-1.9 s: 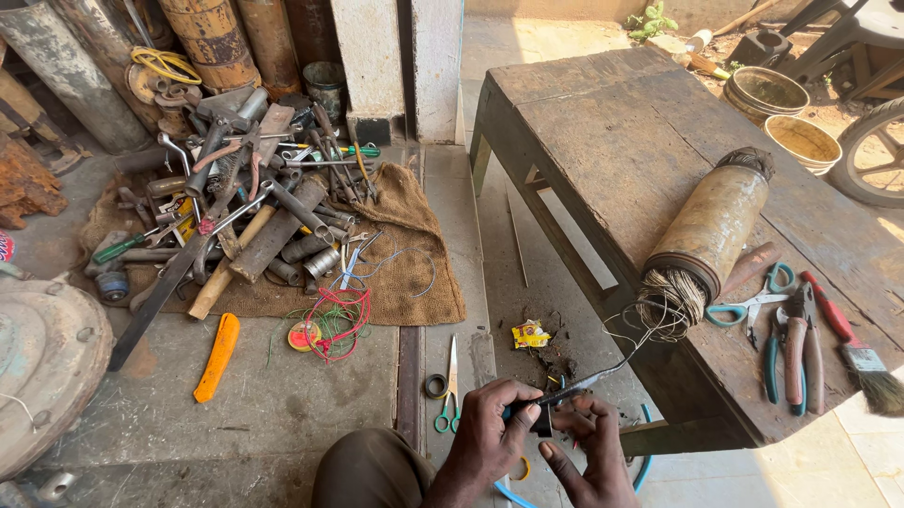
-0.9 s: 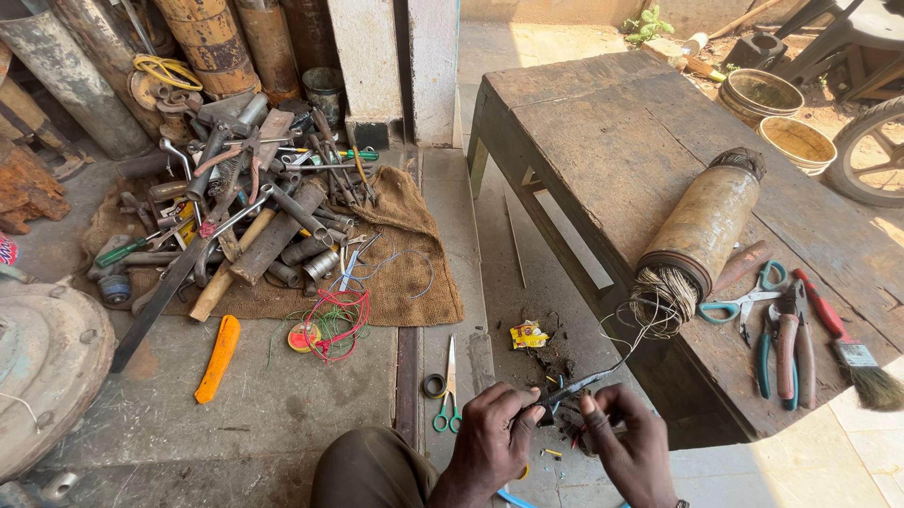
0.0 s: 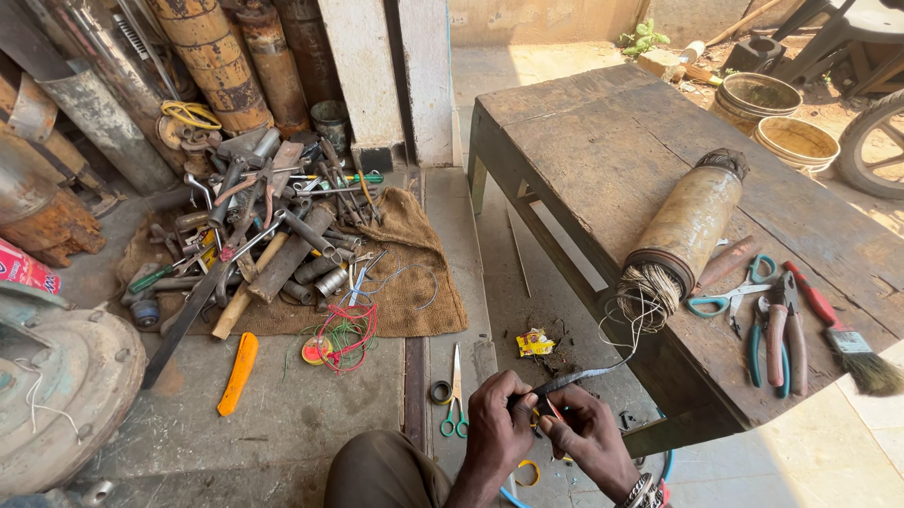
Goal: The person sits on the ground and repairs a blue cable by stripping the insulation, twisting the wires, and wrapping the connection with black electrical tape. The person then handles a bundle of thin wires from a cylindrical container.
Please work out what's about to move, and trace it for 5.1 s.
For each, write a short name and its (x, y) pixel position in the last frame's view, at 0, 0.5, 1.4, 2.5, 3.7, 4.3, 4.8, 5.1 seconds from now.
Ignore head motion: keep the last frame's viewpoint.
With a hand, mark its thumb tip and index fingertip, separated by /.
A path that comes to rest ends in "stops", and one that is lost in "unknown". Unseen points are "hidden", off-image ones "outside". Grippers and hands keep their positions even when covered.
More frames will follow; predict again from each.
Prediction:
black electrical tape roll with red core: (551, 411) (682, 394) (615, 399) (567, 441) (559, 446) (561, 440) stops
blue cable with black taped joint: (537, 392) (541, 399) (539, 403) (531, 371) stops
left hand: (529, 394)/(518, 400) (528, 404)/(532, 409) (526, 392)/(527, 398) (538, 429)/(537, 426) (536, 432)/(532, 432) (535, 435)/(531, 429) (534, 427)/(533, 422) (528, 421)/(531, 418)
right hand: (543, 423)/(544, 415) (660, 397)/(663, 372) (613, 423)/(612, 378) (559, 473)/(559, 416) (550, 478)/(553, 422) (550, 468)/(549, 416) (544, 464)/(550, 412) (543, 461)/(551, 411)

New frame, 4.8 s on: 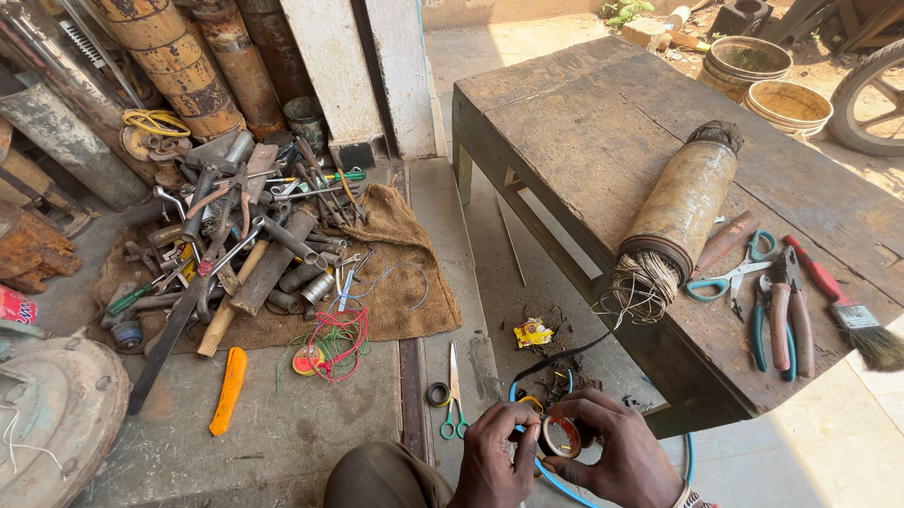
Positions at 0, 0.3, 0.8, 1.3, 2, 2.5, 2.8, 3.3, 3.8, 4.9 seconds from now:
black electrical tape roll with red core: (559, 436) (558, 435) (552, 442) (550, 442) (544, 442) (544, 461) (543, 440) (570, 399) (613, 424) (569, 434)
blue cable with black taped joint: (527, 371) (527, 371) (527, 371) (527, 371) (527, 371) (527, 371) (526, 381) (557, 446) (533, 421) (518, 409)
left hand: (533, 427)/(532, 422) (528, 419)/(531, 415) (527, 417)/(532, 422) (528, 414)/(531, 423) (526, 414)/(530, 423) (518, 390)/(523, 397) (539, 381)/(530, 358) (550, 440)/(556, 445) (543, 434)/(560, 437) (546, 432)/(550, 399)
right hand: (546, 464)/(549, 409) (545, 462)/(550, 409) (543, 470)/(548, 424) (542, 471)/(546, 423) (542, 469)/(540, 422) (541, 497)/(534, 440) (532, 476)/(532, 415) (575, 406)/(570, 385) (616, 430)/(603, 400) (568, 454)/(563, 415)

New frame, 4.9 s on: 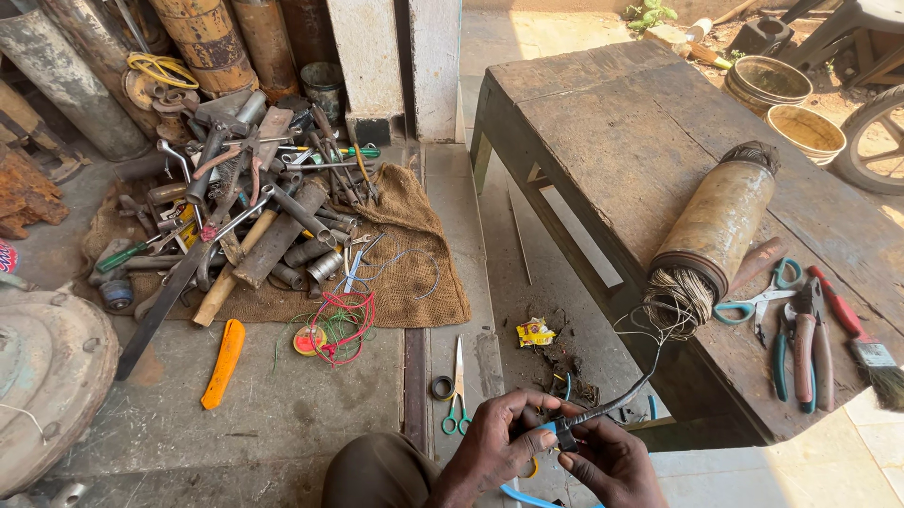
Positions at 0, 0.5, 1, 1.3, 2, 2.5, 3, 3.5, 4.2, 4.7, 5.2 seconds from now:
black electrical tape roll with red core: (568, 439) (572, 435) (579, 437) (574, 388) (579, 430) (572, 402) (568, 429) (574, 391) (551, 434) (575, 396) (566, 425)
left hand: (551, 437)/(556, 403) (553, 427)/(558, 410) (550, 422)/(546, 412) (562, 430)/(555, 419) (559, 417)/(552, 406) (557, 437)/(555, 425) (551, 419)/(550, 410) (559, 439)/(550, 423) (548, 421)/(547, 408) (556, 433)/(551, 425) (552, 412)/(550, 403)
right hand: (565, 459)/(563, 420) (570, 455)/(587, 427) (576, 461)/(627, 436) (575, 402)/(601, 361) (574, 452)/(607, 428) (570, 392)/(594, 357) (568, 447)/(598, 429) (571, 410)/(605, 385) (557, 457)/(591, 431) (578, 420)/(636, 390) (569, 443)/(611, 404)

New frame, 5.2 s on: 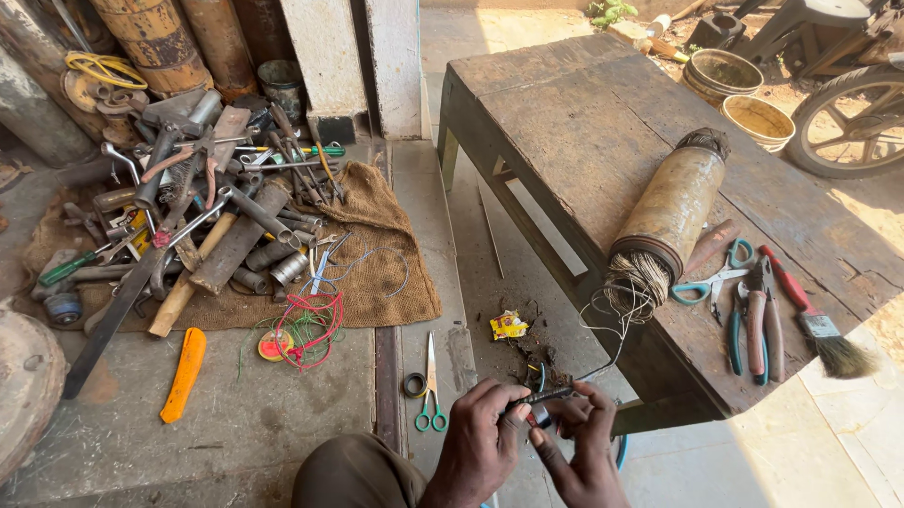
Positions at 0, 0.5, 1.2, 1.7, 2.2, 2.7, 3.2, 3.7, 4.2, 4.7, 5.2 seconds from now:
black electrical tape roll with red core: (537, 415) (550, 393) (543, 411) (548, 375) (557, 410) (555, 377) (555, 409) (576, 390) (557, 407) (576, 384) (551, 389)
blue cable with black taped joint: (533, 399) (528, 397) (546, 392) (544, 405) (551, 399) (543, 405) (553, 391) (556, 409) (562, 389) (555, 398) (555, 372)
left hand: (520, 403)/(518, 395) (520, 406)/(523, 402) (529, 397)/(528, 389) (541, 422)/(541, 413) (541, 404)/(543, 390) (538, 410)/(537, 408) (543, 395)/(540, 382) (546, 414)/(547, 407) (553, 396)/(546, 383) (545, 403)/(545, 401) (542, 379)/(539, 364)
right hand: (540, 432)/(579, 392) (548, 416)/(590, 383) (551, 432)/(574, 405) (557, 388)/(581, 352) (561, 432)/(588, 411) (556, 400)/(596, 374) (579, 402)/(603, 390) (571, 418)/(609, 395) (582, 388)/(613, 372) (574, 412)/(604, 381) (584, 376)/(616, 350)

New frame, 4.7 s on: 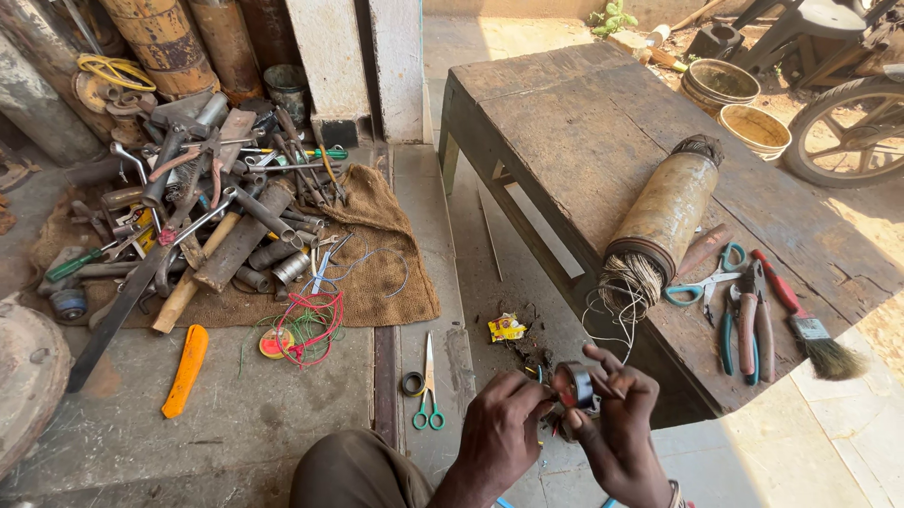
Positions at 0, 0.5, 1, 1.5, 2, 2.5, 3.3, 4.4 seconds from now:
black electrical tape roll with red core: (572, 385) (547, 390) (575, 391) (536, 371) (571, 411) (545, 378) (548, 374) (544, 369)
blue cable with black taped joint: (551, 399) (551, 373) (552, 395) (551, 387) (547, 383) (557, 389) (555, 404) (547, 396)
left hand: (541, 404)/(541, 402) (539, 380)/(535, 365) (539, 395)/(541, 388) (548, 396)/(539, 365) (535, 391)/(535, 382) (551, 400)/(546, 374) (555, 412)/(547, 393) (547, 401)/(543, 381)
right hand: (570, 414)/(599, 383) (580, 378)/(612, 353) (572, 418)/(614, 385) (584, 372)/(616, 354) (571, 438)/(624, 396) (580, 371)/(629, 344) (549, 358)/(584, 316) (551, 351)/(578, 328)

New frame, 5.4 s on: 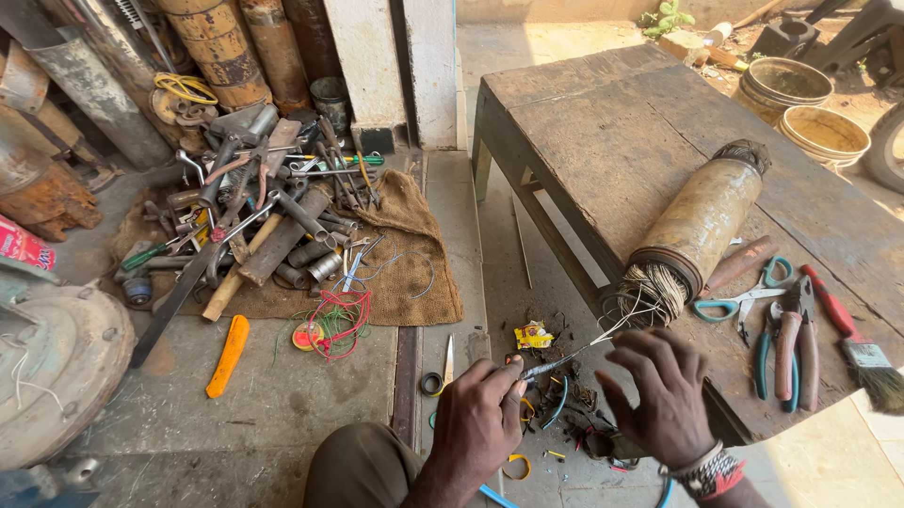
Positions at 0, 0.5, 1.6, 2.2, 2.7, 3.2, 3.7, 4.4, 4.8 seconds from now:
black electrical tape roll with red core: (514, 367) (561, 389) (565, 400) (547, 363) (579, 384) (553, 371) (585, 364) (565, 379) (582, 339)
blue cable with black taped joint: (534, 371) (537, 363) (543, 372) (552, 375) (546, 363) (552, 364) stops
left hand: (521, 384)/(519, 361) (526, 369)/(526, 358) (534, 375)/(535, 365) (546, 384)/(544, 362) (533, 369)/(535, 363) (546, 374)/(544, 360) (543, 368)/(547, 364) (551, 357)/(550, 354) (545, 373)/(541, 369)
right hand: (597, 377)/(608, 350) (574, 409)/(609, 386) (566, 425)/(607, 402) (560, 346)/(583, 328) (577, 413)/(615, 395) (571, 336)/(602, 314) (583, 398)/(627, 365) (566, 396)/(582, 365) (583, 357)/(612, 331)

